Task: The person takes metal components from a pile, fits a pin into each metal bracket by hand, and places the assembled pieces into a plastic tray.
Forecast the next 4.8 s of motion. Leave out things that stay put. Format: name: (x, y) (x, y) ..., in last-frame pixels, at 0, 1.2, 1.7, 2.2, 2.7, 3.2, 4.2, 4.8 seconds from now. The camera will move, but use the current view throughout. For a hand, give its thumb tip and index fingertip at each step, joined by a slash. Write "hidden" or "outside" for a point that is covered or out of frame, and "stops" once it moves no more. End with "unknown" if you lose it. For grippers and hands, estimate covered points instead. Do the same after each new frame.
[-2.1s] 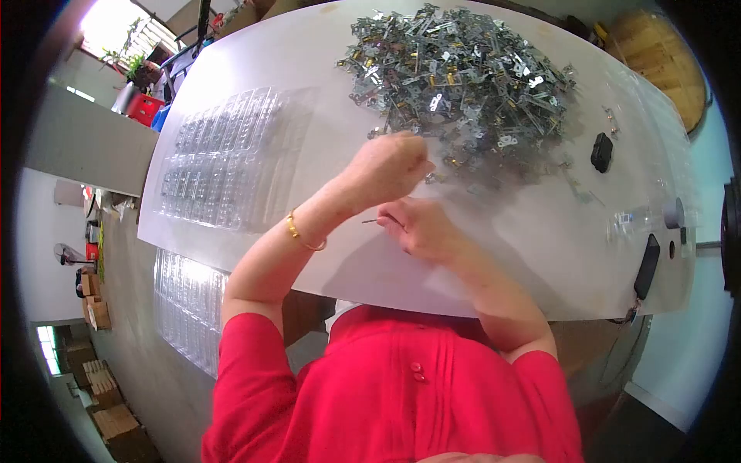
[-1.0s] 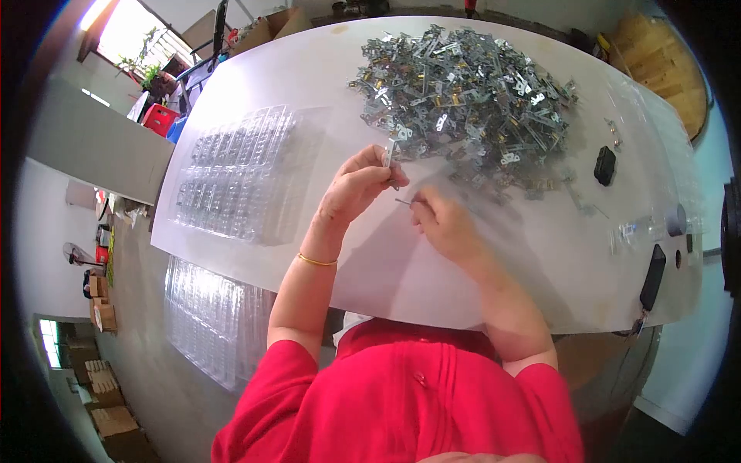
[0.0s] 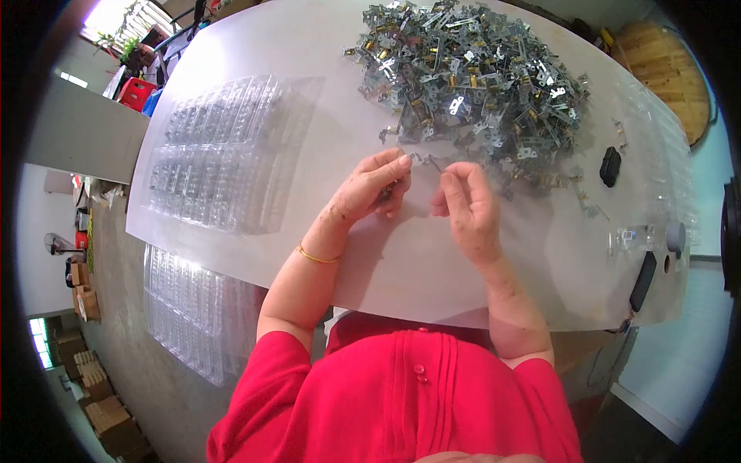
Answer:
thin metal pin: (437, 166) hidden (436, 169) (433, 170) (442, 170) (427, 181) (434, 171) (430, 173)
metal hinge bracket: (399, 169) (399, 166) (409, 166) (422, 177) (435, 202) (417, 185) (398, 181) (415, 169)
left hand: (405, 155)/(402, 179) (403, 155)/(398, 176) (405, 156)/(398, 180) (415, 175)/(402, 190) (428, 204)/(409, 212) (411, 168)/(406, 194) (384, 144)/(401, 163) (407, 159)/(411, 180)
right hand: (446, 176)/(444, 177) (457, 169)/(456, 170) (441, 178)/(443, 182) (443, 181)/(437, 175) (443, 182)/(442, 186) (433, 198)/(437, 192) (434, 181)/(434, 182) (435, 184)/(434, 186)

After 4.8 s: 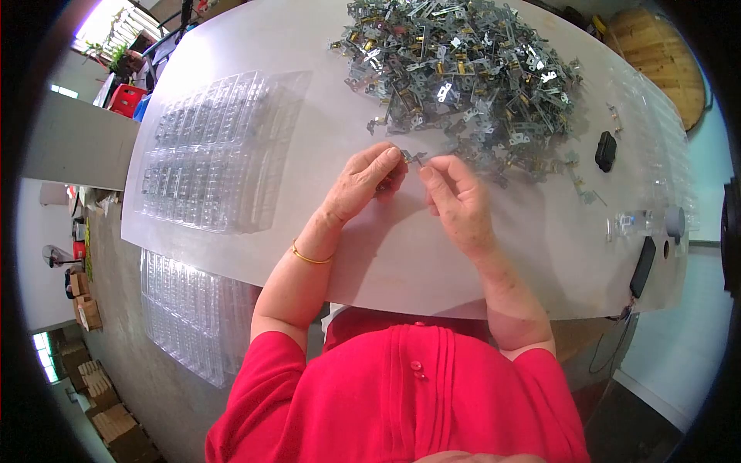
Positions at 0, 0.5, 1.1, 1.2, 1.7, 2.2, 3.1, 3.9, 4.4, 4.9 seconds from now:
thin metal pin: (419, 162) (417, 160) (434, 151) (426, 157) (423, 162) (419, 163) (436, 151) (457, 141) (428, 158) (432, 157)
metal hinge bracket: (404, 159) (410, 165) (400, 154) (400, 154) (401, 157) (407, 167) (424, 170) (426, 155) (415, 153) (419, 158)
left hand: (395, 148)/(400, 170) (407, 161)/(404, 175) (388, 141)/(395, 165) (385, 141)/(394, 164) (388, 145)/(393, 169) (395, 156)/(395, 179) (416, 174)/(411, 178) (411, 176)/(418, 165) (411, 172)/(408, 151) (414, 178)/(409, 152)
right hand: (425, 172)/(424, 175) (424, 174)/(426, 169) (437, 164)/(436, 166) (430, 169)/(429, 171) (427, 173)/(430, 174) (426, 174)/(426, 175) (437, 161)/(434, 159) (460, 149)/(464, 145) (437, 169)/(438, 163) (437, 170)/(439, 168)

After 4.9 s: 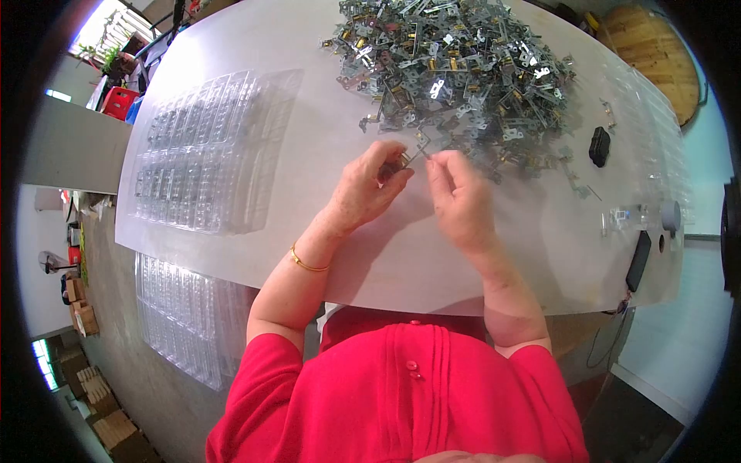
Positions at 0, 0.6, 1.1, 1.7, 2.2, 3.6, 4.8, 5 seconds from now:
thin metal pin: (425, 154) (423, 152) (437, 139) (440, 141) hidden (373, 195) (424, 151) (448, 140)
metal hinge bracket: (412, 155) (412, 156) (415, 153) (416, 168) (391, 131) (177, 178) hidden hidden
left hand: (407, 175)/(402, 149) (406, 175)/(403, 152) (402, 172)/(406, 163) (409, 182)/(402, 166) (384, 151)/(376, 142) (175, 187)/(173, 191) (393, 144)/(408, 161) (405, 138)/(412, 161)
right hand: (430, 166)/(432, 165) (428, 169)/(430, 167) (443, 151)/(440, 145) (444, 153)/(438, 148) (442, 157)/(437, 148) (386, 198)/(388, 193) (427, 163)/(423, 162) (448, 156)/(445, 153)

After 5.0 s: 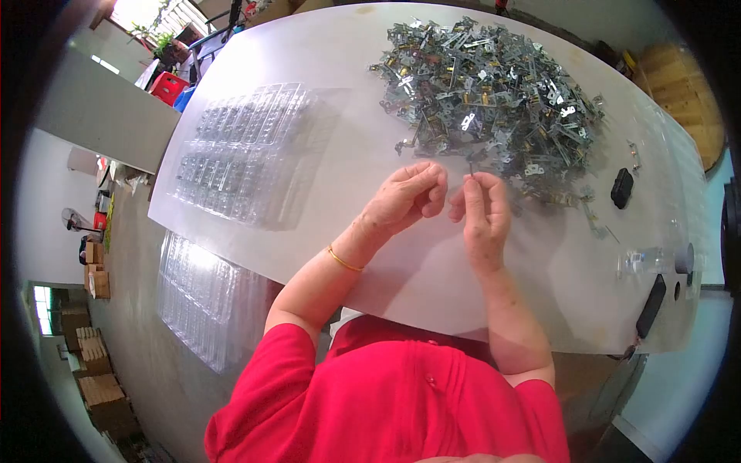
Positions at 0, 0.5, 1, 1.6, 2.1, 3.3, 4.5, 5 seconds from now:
thin metal pin: (471, 169) (461, 180) (439, 188) (427, 226) (448, 213) (463, 168) (456, 172) (458, 173)
metal hinge bracket: hidden hidden hidden hidden hidden (440, 198) (436, 180) (446, 170)
left hand: (433, 164)/(437, 185) (430, 170)/(428, 197) (426, 166)/(424, 196) (475, 214)/(478, 200) (488, 236)/(497, 217) (447, 167)/(452, 182) (439, 163)/(449, 172) (439, 163)/(444, 169)
right hand: (470, 183)/(468, 181) (459, 190)/(459, 181) (441, 197)/(442, 190) (428, 229)/(431, 221) (450, 221)/(454, 211) (468, 181)/(468, 176) (463, 184)/(464, 181) (464, 183)/(467, 183)

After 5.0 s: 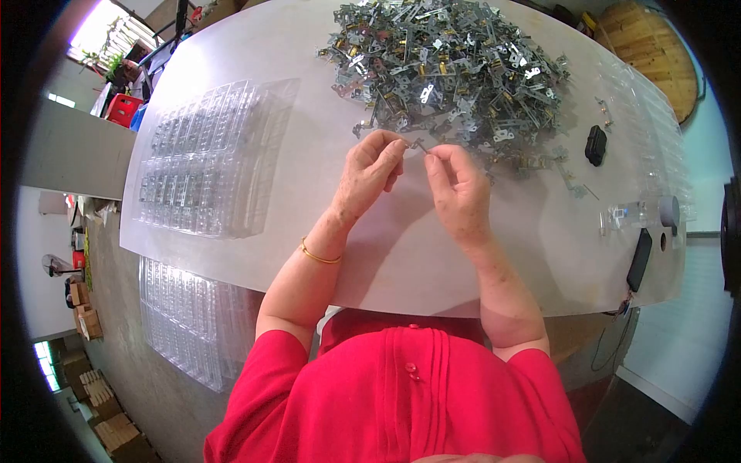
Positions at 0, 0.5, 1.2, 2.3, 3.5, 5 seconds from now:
metal hinge bracket: (409, 147) (410, 147) (420, 157) (406, 146) (417, 167) (389, 171)
left hand: (401, 140)/(407, 147) (401, 142)/(407, 148) (417, 160)/(415, 160) (395, 137)/(404, 147) (410, 158)/(410, 171) (387, 133)/(401, 154)

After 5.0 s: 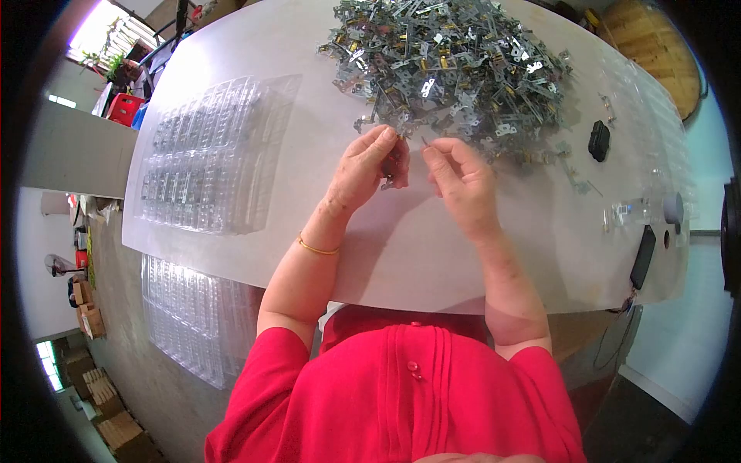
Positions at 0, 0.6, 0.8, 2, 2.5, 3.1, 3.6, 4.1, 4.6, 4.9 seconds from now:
thin metal pin: (425, 142) (422, 145) (421, 145) (424, 141) (425, 144) (420, 144) (437, 135) (448, 131) (448, 130) (431, 139)
metal hinge bracket: (390, 166) (408, 142) (413, 147) (403, 143) (407, 143) (426, 161) (431, 158) (428, 153) (424, 139) (418, 138)
left hand: (388, 127)/(402, 148) (400, 134)/(402, 154) (406, 141)/(403, 157) (393, 129)/(402, 154) (397, 134)/(401, 156) (419, 155)/(412, 171) (424, 164)/(415, 167) (414, 163)/(423, 154) (419, 159)/(422, 145) (418, 157)/(415, 139)
right hand: (427, 153)/(425, 155) (427, 155)/(430, 152) (427, 154)/(435, 140) (430, 151)/(429, 151) (431, 151)/(432, 151) (439, 151)/(429, 152) (439, 143)/(438, 145) (450, 138)/(448, 140) (453, 139)/(456, 133) (440, 151)/(442, 148)

